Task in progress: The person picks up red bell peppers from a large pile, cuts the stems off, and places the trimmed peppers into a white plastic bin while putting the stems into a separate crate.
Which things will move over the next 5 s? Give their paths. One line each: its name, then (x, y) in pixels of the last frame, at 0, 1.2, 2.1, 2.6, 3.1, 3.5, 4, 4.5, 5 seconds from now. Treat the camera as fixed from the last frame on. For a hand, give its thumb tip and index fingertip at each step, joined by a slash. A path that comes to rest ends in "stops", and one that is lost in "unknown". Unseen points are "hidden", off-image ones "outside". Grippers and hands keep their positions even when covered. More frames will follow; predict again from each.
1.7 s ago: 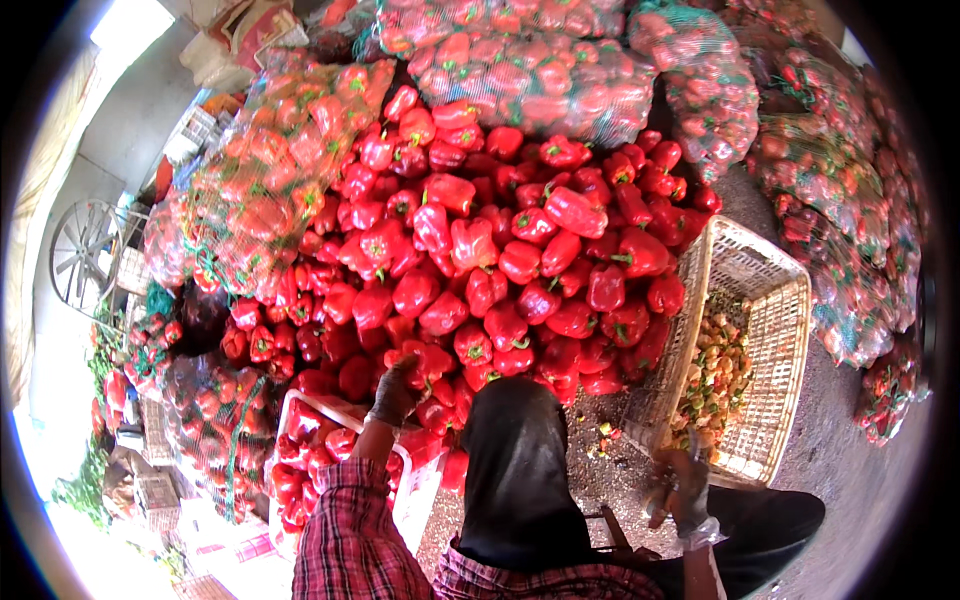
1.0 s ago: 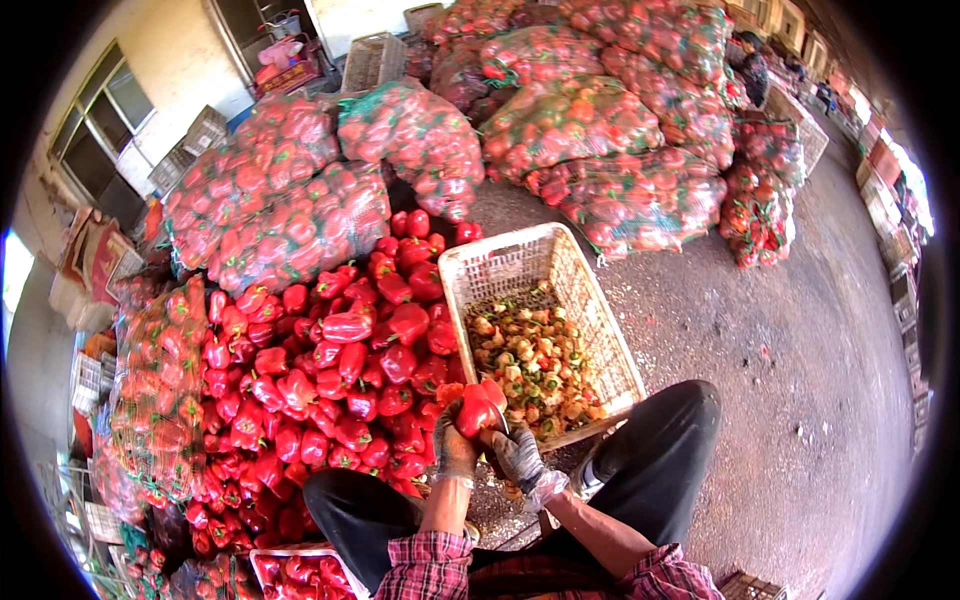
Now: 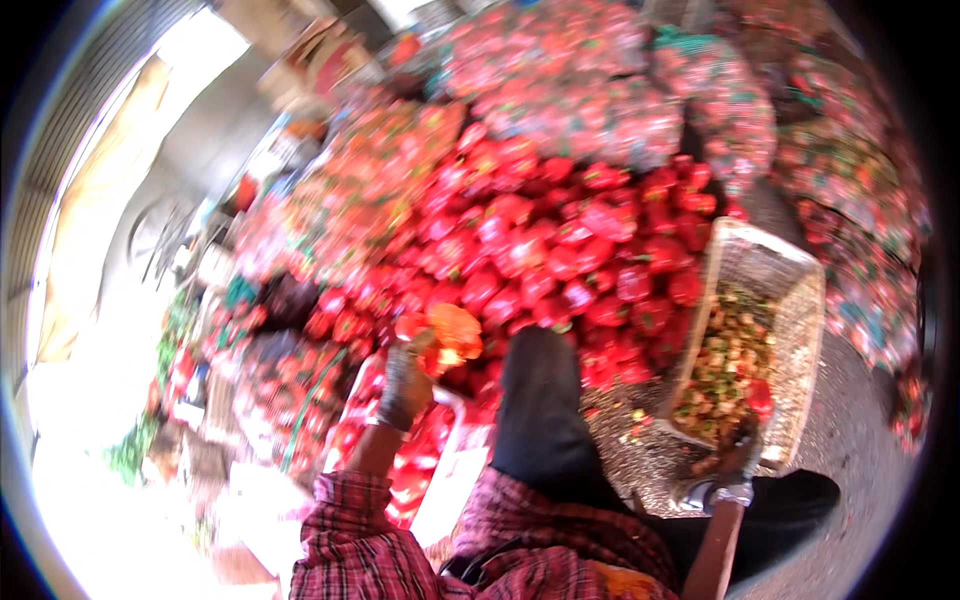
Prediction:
small curved knife: hidden (700, 429) (708, 445) hidden hidden hidden (696, 443) (677, 484) (641, 377)
red bell pepper: (444, 334) (666, 415) (671, 405) (355, 426) hidden hidden hidden hidden hidden
large red bell pepper: (501, 444) (501, 444) (501, 444) (501, 444) (501, 444) (501, 444) (523, 442) (512, 390) (613, 349)
left hand: (435, 349)/(440, 333) (676, 421)/(673, 379) (679, 408)/(683, 391) (347, 418)/(358, 407) (341, 491)/(331, 488) (434, 461)/(426, 441) (533, 458)/(516, 444) (502, 404)/(496, 380) (625, 394)/(597, 308)
right hand: (761, 416)/(750, 427) (687, 436)/(682, 438) (714, 433)/(711, 452) (760, 424)/(741, 418) (747, 411)/(731, 411) (720, 417)/(707, 418) (717, 452)/(706, 450) (669, 503)/(669, 491) (631, 411)/(665, 357)

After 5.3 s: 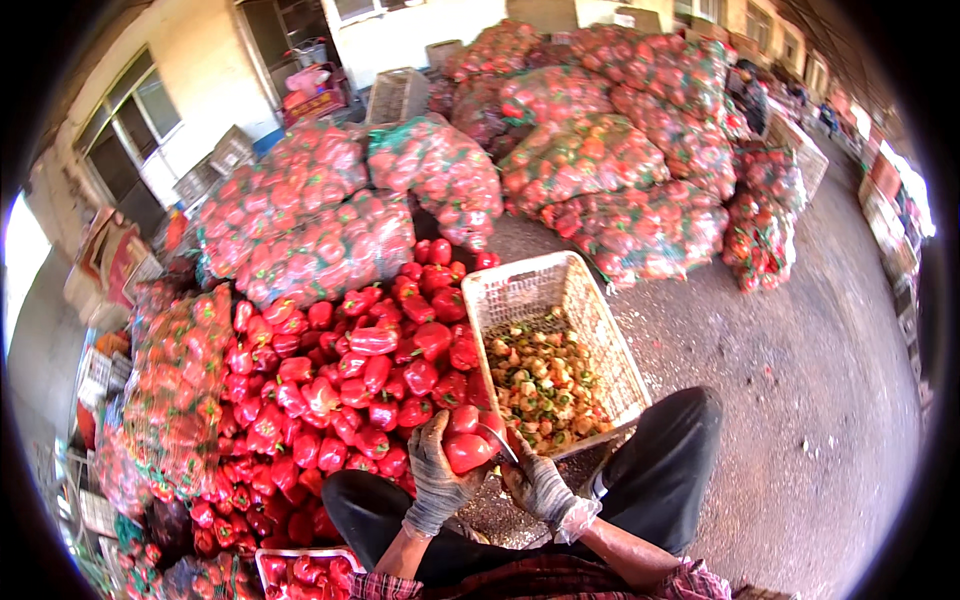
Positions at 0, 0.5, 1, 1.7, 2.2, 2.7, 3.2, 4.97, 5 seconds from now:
small curved knife: (506, 450) (506, 472) (523, 448) (559, 426) (491, 466) (497, 462) (505, 453) hidden hidden
large red bell pepper: (471, 439) (463, 443) (493, 466) (495, 451) (497, 455) (495, 476) (492, 478) (389, 469) (358, 488)
left hand: (490, 458)/(445, 415) (452, 440)/(453, 433) (481, 469)/(478, 459) (448, 459)/(466, 445) (463, 462)/(477, 460) (467, 465)/(488, 456) (462, 463)/(490, 456) (388, 493)/(368, 480) (360, 503)/(340, 490)
right hand: (508, 472)/(509, 427) (517, 493)/(520, 459) (509, 482)/(509, 456) (549, 435)/(544, 428) (495, 500)/(482, 454) (499, 498)/(484, 457) (500, 481)/(493, 474) (383, 467)/(373, 442) (376, 467)/(366, 443)

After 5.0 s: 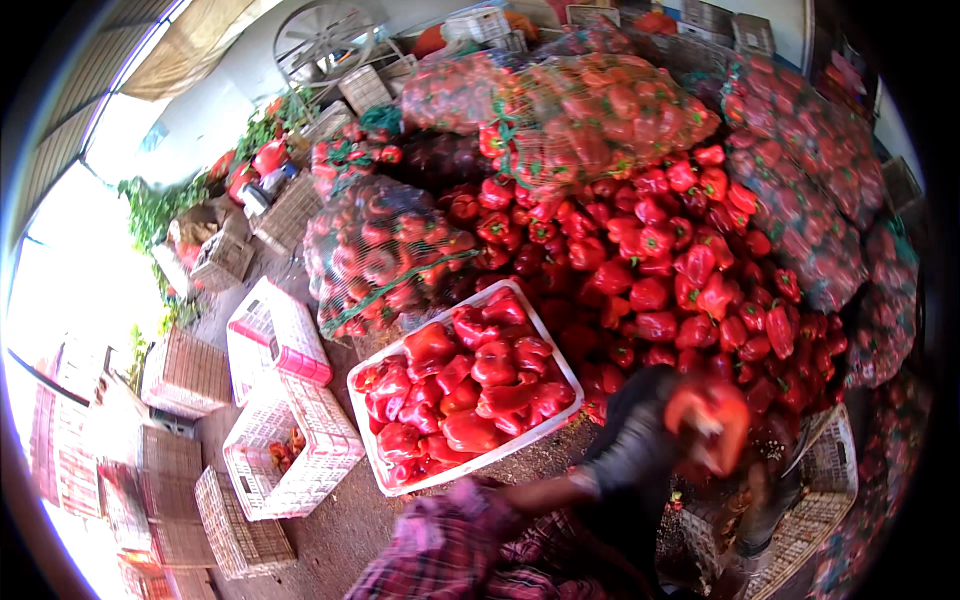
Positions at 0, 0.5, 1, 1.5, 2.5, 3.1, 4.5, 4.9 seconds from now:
large red bell pepper: (708, 421) (379, 379) hidden hidden hidden hidden (736, 474) (751, 533)
left hand: (697, 433)/(699, 402) (394, 390)/(363, 362) (391, 357)/(383, 345) (391, 358)/(390, 351) (411, 340)/(399, 325) (403, 358)/(388, 347) (756, 463)/(757, 456) (773, 401)/(778, 391)
right hand: (765, 460)/(780, 437) (753, 474)/(765, 458) (745, 489)/(747, 481) (751, 505)/(741, 504) (741, 526)/(736, 519) (701, 554)/(728, 527) (757, 545)/(752, 537) (755, 566)/(750, 557)

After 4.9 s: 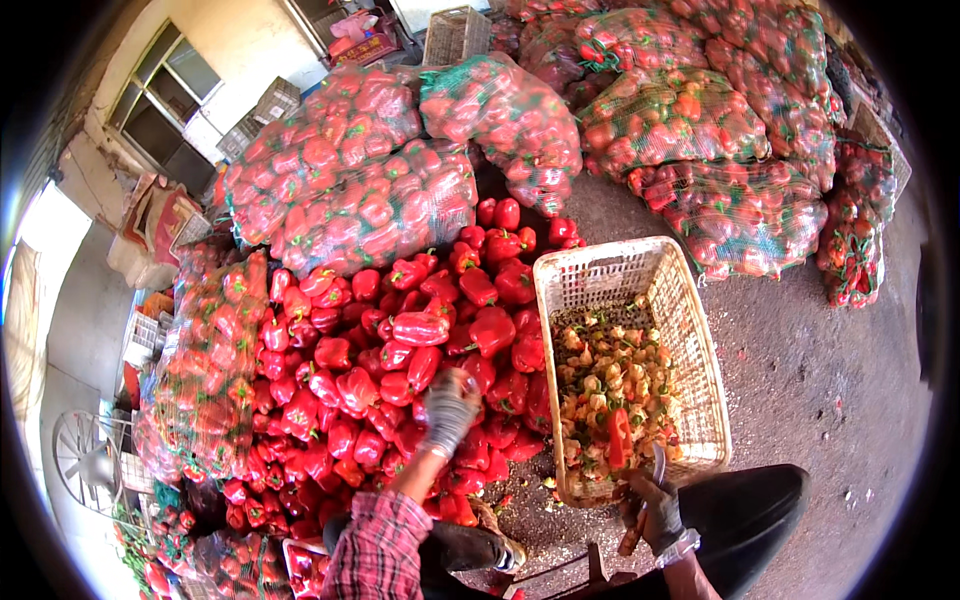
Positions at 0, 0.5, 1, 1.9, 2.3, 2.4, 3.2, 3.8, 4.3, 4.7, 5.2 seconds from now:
small curved knife: (657, 469) (630, 479) (603, 472) (569, 503) (599, 504) (602, 505) (607, 503) (586, 519) (644, 497) (626, 493) (634, 486)
red bell pepper with green stem: (423, 367) (423, 367) (423, 365) (565, 471) (575, 507) (573, 512) (564, 542) (567, 542) (589, 505) (588, 518) (563, 494)
left hand: (472, 384)/(463, 376) (412, 368)/(396, 349) (431, 375)/(406, 354) (557, 486)/(538, 447) (560, 522)/(552, 476) (569, 522)/(559, 485) (524, 516)/(553, 501) (528, 492)/(572, 493) (578, 506)/(571, 486) (574, 522)/(572, 492) (559, 507)/(539, 469)
right hand: (639, 478)/(627, 477) (612, 490)/(600, 491) (588, 482)/(578, 484) (567, 526)/(565, 499) (569, 526)/(591, 477) (574, 531)/(588, 481) (591, 531)/(579, 489) (600, 519)/(604, 471) (617, 514)/(621, 490) (599, 524)/(606, 480) (611, 496)/(605, 494)

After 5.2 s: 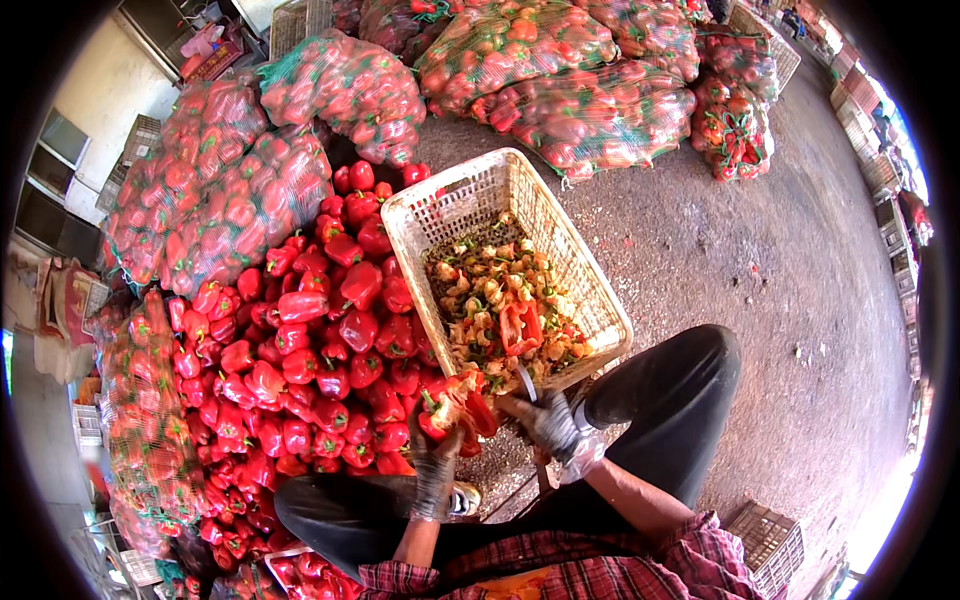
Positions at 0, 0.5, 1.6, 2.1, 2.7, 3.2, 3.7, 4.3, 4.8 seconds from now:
small curved knife: (526, 385) (499, 400) (474, 421) (471, 411) (487, 404) (495, 396) (542, 357) (320, 468) hidden
red bell pepper with green stem: (456, 412) (480, 421) (464, 443) (461, 442) (466, 439) (464, 439) (412, 430) (317, 511) outside
left hand: (460, 427)/(429, 396) (490, 442)/(454, 405) (452, 434)/(447, 420) (445, 428)/(454, 422) (462, 431)/(458, 416) (443, 434)/(444, 424) (404, 426)/(424, 427) (310, 506)/(298, 499) (315, 596)/outside
right hand: (504, 400)/(502, 402) (472, 429)/(471, 422) (463, 448)/(481, 431) (452, 436)/(463, 426) (475, 417)/(470, 409) (493, 403)/(480, 388) (511, 393)/(513, 372) (333, 506)/(312, 470) (413, 425)/(412, 409)

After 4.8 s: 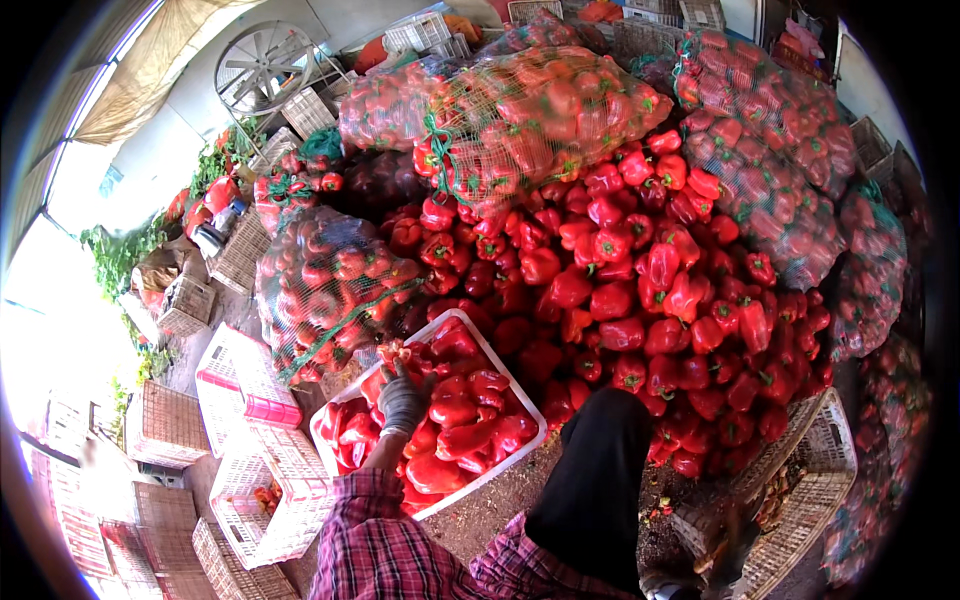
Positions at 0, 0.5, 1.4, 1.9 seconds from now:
left hand: (426, 376)/(396, 357) (390, 348)/(370, 344) (426, 379)/(405, 361) (427, 370)/(411, 355)
right hand: (730, 508)/(734, 496) (692, 562)/(721, 519) (679, 553)/(705, 515) (712, 543)/(710, 540)

